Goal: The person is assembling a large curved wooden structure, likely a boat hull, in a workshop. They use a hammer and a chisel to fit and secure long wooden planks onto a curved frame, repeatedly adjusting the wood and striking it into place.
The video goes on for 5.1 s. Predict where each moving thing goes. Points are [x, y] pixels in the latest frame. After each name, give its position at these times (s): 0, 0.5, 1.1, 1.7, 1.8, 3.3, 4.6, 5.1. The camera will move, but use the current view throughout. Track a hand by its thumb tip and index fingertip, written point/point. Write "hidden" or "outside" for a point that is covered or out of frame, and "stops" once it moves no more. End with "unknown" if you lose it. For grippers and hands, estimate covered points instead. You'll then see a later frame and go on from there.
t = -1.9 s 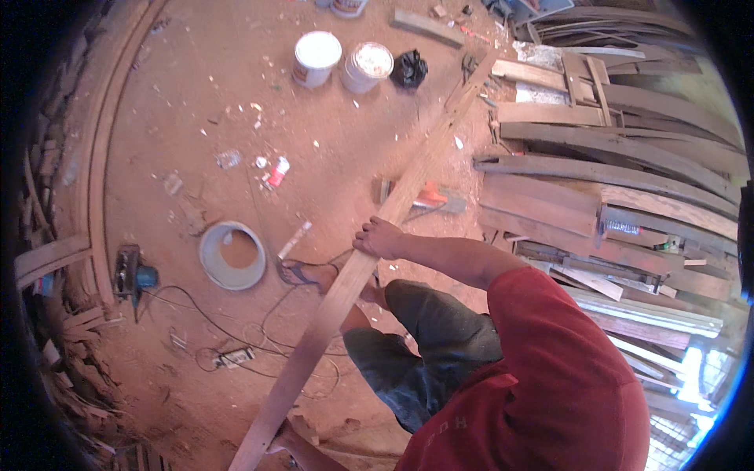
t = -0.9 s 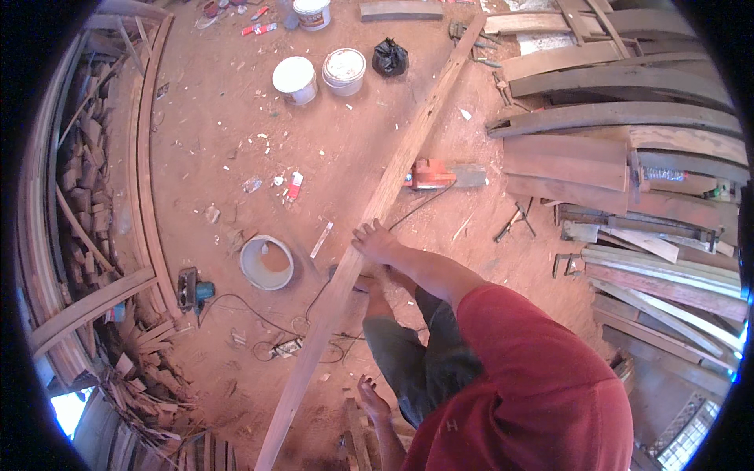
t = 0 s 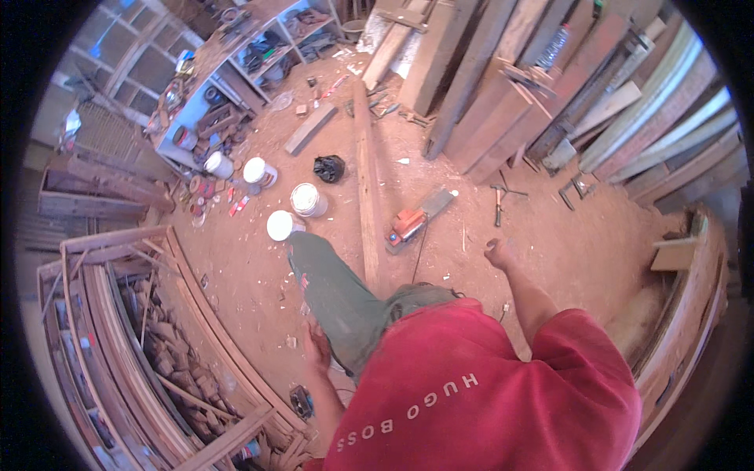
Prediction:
long wooden plank with marked notch: [371, 253] [371, 253] [371, 253] [371, 253] [371, 253] [390, 387] [370, 340] [353, 382]
left hand: [310, 326]/[324, 323] [294, 324]/[298, 325] [246, 261]/[248, 263] [267, 236]/[264, 237] [270, 231]/[266, 232] [340, 314]/[339, 312] [367, 296]/[376, 300] [390, 310]/[392, 318]
right hand: [485, 252]/[489, 244] [421, 293]/[425, 293] [412, 343]/[420, 347] [355, 311]/[359, 312] [355, 312]/[359, 312] [403, 417]/[409, 416] [402, 422]/[397, 429] [379, 427]/[377, 431]

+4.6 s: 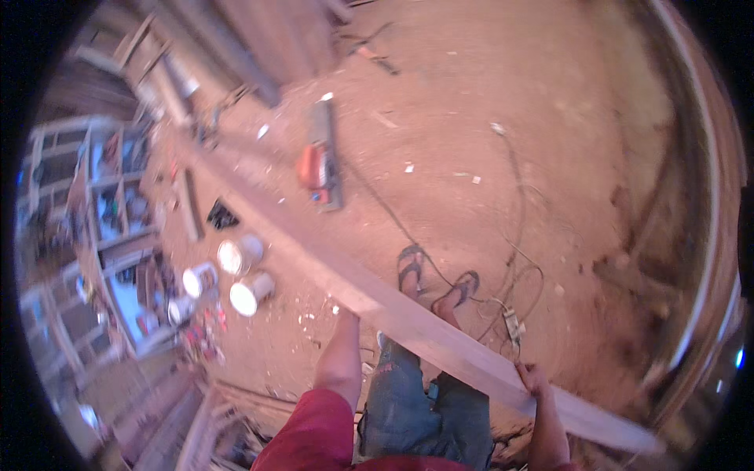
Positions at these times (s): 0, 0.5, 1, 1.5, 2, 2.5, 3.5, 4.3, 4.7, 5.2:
long wooden plank with marked notch: [395, 316] [438, 394] [460, 406] [477, 429] [464, 433] [468, 419] [547, 423] [651, 348] [668, 308] [693, 304]
left hand: [337, 280]/[354, 270] [357, 275]/[376, 277] [413, 316]/[428, 316] [420, 363]/[435, 355] [402, 368]/[423, 359] [418, 377]/[443, 365] [546, 391]/[559, 380] [654, 278]/[657, 280] [683, 254]/[683, 260] [699, 244]/[699, 250]
right hand: [517, 364]/[522, 371] [493, 406]/[498, 403] [503, 421]/[509, 412] [533, 450]/[535, 441] [526, 458]/[527, 453] [533, 463]/[536, 455] [556, 464]/[552, 458] [627, 442]/[618, 439] [633, 410]/[622, 412] [658, 409]/[653, 406]

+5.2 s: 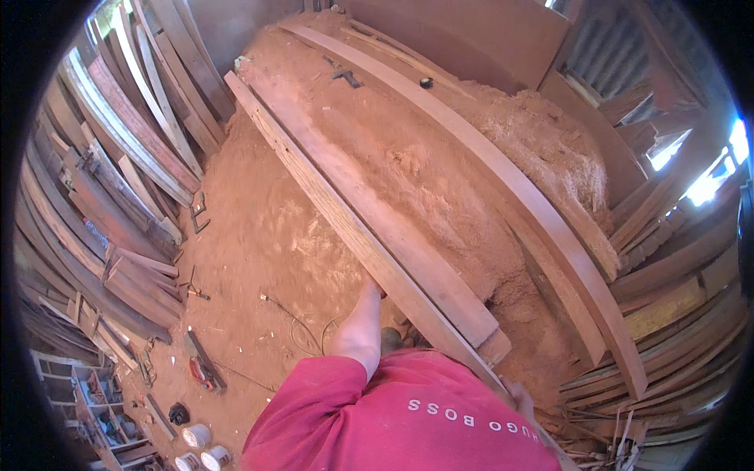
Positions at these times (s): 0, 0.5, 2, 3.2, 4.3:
long wooden plank with marked notch: [406, 294] [429, 285] [453, 269] [443, 259] [403, 242]
left hand: [363, 255]/[383, 251] [377, 254]/[394, 249] [425, 241]/[393, 227] [396, 244]/[383, 245] [382, 247]/[376, 252]
right hand: [503, 387]/[500, 387] [525, 376]/[519, 375] [512, 345]/[511, 356] [495, 377]/[516, 347] [482, 330]/[510, 308]

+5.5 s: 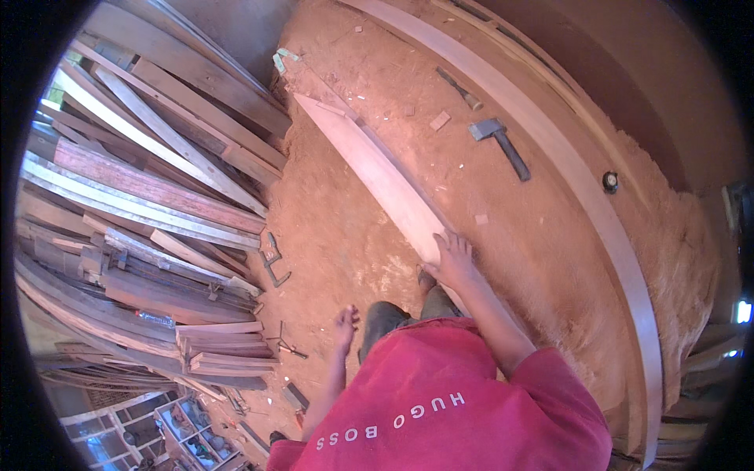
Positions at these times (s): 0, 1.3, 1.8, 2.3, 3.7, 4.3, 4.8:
long wooden plank with marked notch: [431, 241] [375, 161] [353, 118] stops
wooden-handled chisel: [459, 88] [459, 88] [459, 88] [459, 88] [320, 94] [317, 99] [323, 101]
hatchet-style hammer: [501, 141] [501, 141] [501, 141] [501, 141] [501, 147] [461, 107] [442, 106]
left hand: [349, 307]/[354, 307] [358, 140]/[354, 151] [281, 144]/[277, 152] [290, 151]/[291, 154] [331, 74]/[325, 73] [322, 81]/[316, 76] [333, 68]/[324, 71]
right hand: [429, 265]/[439, 234] [397, 199]/[407, 175] [374, 145]/[372, 144] [384, 128]/[381, 129] [506, 159]/[516, 144] [450, 114]/[451, 115] [435, 114]/[436, 115]

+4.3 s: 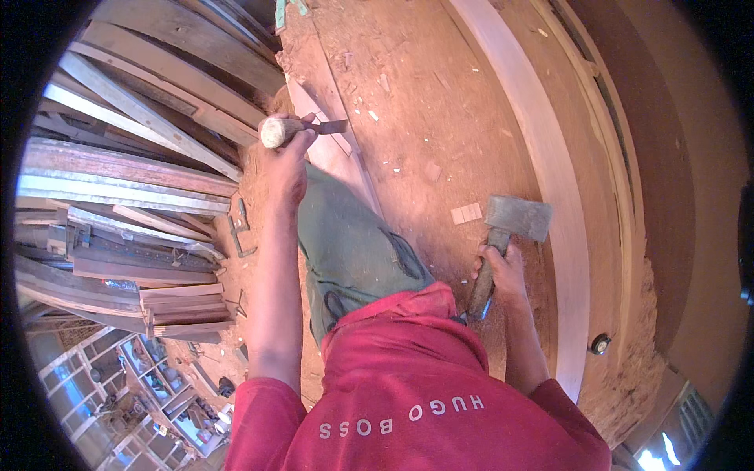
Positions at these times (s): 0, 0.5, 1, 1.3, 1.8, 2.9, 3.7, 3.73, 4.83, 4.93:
wooden-handled chisel: [300, 128] [311, 128] [315, 133] [318, 133] [325, 130] [336, 132] [320, 131] stops
hatchet-style hammer: [503, 235] [475, 222] [456, 207] [446, 206] [427, 197] [363, 121] [429, 154] [429, 155] [330, 122] [332, 111]
left hand: [305, 130]/[296, 115] [329, 106]/[313, 104] [334, 117]/[326, 123] [335, 117]/[329, 124] [339, 116]/[332, 124] [349, 128]/[340, 116] [335, 111]/[327, 117] [336, 112]/[327, 119] [338, 127]/[332, 115] [338, 125]/[331, 113]
right hand: [484, 248]/[485, 245] [464, 242]/[465, 245] [449, 233]/[450, 229] [437, 232]/[438, 228] [420, 226]/[422, 217] [347, 147]/[346, 108] [421, 186]/[429, 173] [420, 186]/[428, 173] [355, 152]/[359, 126] [356, 147]/[359, 117]

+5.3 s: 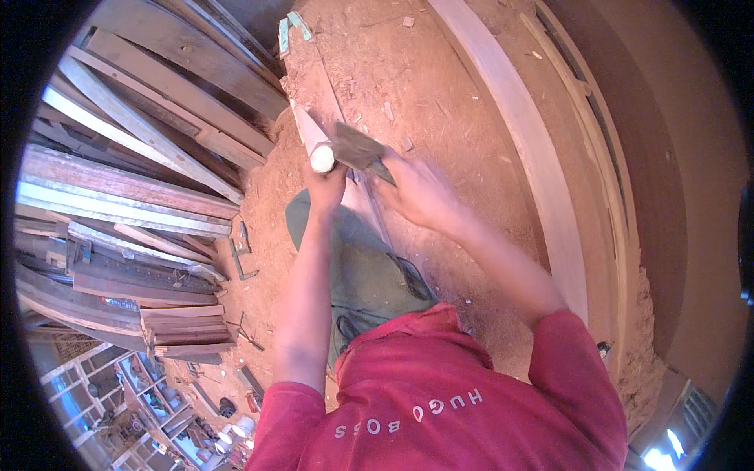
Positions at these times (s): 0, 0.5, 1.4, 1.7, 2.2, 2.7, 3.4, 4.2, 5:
wooden-handled chisel: [324, 159] [313, 166] [319, 156] [314, 153] [309, 159] [311, 154] [300, 179] [316, 152] [308, 153]
hatchet-style hammer: [368, 158] [450, 244] [415, 201] [405, 192] [321, 152] [324, 132] [401, 180] [380, 169] [448, 202]
left hand: [346, 152]/[342, 149] [292, 151]/[294, 158] [328, 140]/[323, 145] [328, 139]/[324, 142] [333, 141]/[329, 141] [332, 144]/[326, 135] [268, 169]/[269, 176] [337, 140]/[330, 145] [287, 140]/[289, 146]
right hand: [383, 183]/[389, 160] [445, 265]/[452, 253] [410, 226]/[418, 208] [399, 220]/[406, 206] [346, 173]/[347, 140] [345, 159]/[344, 131] [393, 203]/[401, 191] [365, 195]/[368, 159] [438, 222]/[445, 221]

